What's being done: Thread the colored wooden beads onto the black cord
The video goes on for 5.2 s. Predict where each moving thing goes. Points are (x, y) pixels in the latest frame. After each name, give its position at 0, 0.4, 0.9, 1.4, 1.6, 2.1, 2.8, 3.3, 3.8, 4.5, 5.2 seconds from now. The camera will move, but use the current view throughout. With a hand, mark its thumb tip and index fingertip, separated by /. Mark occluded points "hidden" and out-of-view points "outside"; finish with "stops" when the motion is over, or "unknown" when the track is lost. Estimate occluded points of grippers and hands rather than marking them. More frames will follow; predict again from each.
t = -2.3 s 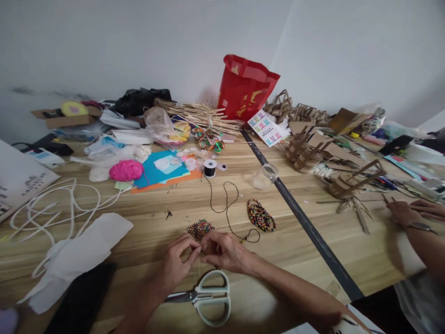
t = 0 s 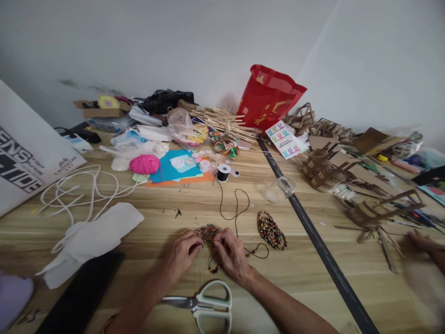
left hand: (198, 244)/(203, 247) (200, 246)/(207, 249) (200, 248)/(205, 250) (201, 246)/(203, 248) (203, 247)/(205, 246) (205, 248)/(205, 247) stops
right hand: (217, 242)/(214, 246) (217, 241)/(215, 245) (217, 240)/(215, 245) (214, 248)/(212, 251) stops

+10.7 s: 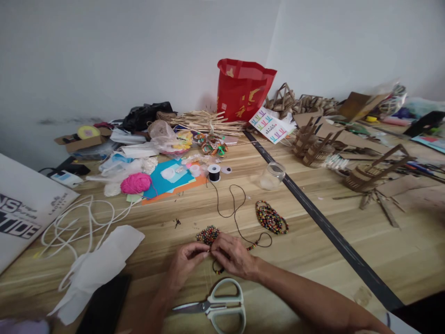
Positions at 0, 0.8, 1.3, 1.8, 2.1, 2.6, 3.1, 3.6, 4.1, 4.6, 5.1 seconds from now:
left hand: (208, 254)/(209, 251) (208, 256)/(208, 252) (207, 253)/(209, 250) (207, 253)/(209, 251) (207, 254)/(209, 252) (209, 254)/(208, 253) (209, 254)/(208, 257) (208, 254)/(207, 257) (200, 245)/(201, 248) (194, 240)/(197, 240) (195, 239)/(199, 237)
right hand: (214, 252)/(214, 256) (213, 252)/(213, 256) (214, 252)/(213, 256) (213, 253)/(213, 256) (213, 253)/(212, 257) (211, 257)/(211, 257) (211, 260)/(211, 256) (211, 265)/(215, 261) (214, 252)/(215, 256) (216, 248)/(216, 252) (215, 247)/(216, 252)

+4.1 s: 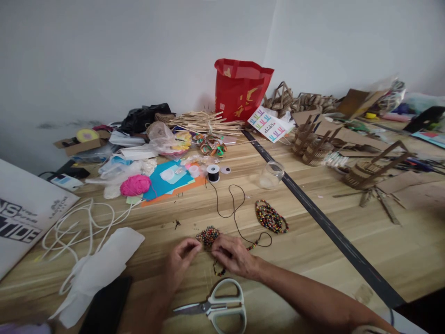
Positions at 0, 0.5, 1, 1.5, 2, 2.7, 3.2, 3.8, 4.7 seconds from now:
small wooden bead: hidden hidden hidden hidden (201, 244) (206, 250) stops
left hand: (200, 246)/(200, 249) (193, 241)/(197, 241) (195, 239)/(199, 238) (196, 240)/(199, 242) (199, 245)/(200, 246) (205, 254)/(205, 252) (207, 255)/(207, 253) stops

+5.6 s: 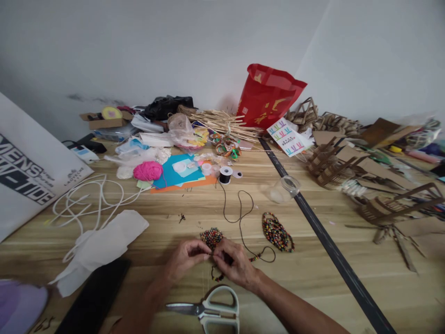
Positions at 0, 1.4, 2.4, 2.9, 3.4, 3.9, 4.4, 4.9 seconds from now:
left hand: (210, 257)/(210, 255) (211, 257)/(210, 254) (209, 259)/(212, 257) (210, 259)/(207, 259) (208, 252)/(205, 256) (210, 255)/(208, 258) (209, 254)/(208, 259) (197, 237)/(199, 240)
right hand: (215, 256)/(215, 260) (215, 256)/(215, 260) (213, 260)/(216, 260) (212, 261)/(214, 260) (214, 268)/(219, 273) (213, 265)/(214, 262) (214, 258)/(213, 263) (214, 258)/(213, 265)

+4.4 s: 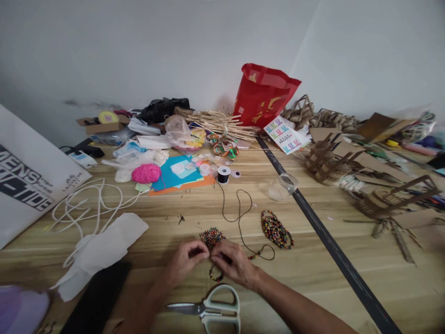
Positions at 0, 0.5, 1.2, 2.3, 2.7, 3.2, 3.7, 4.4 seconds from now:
left hand: (209, 254)/(207, 258) (196, 237)/(198, 240) (199, 235)/(204, 236) (206, 257)/(206, 254) stops

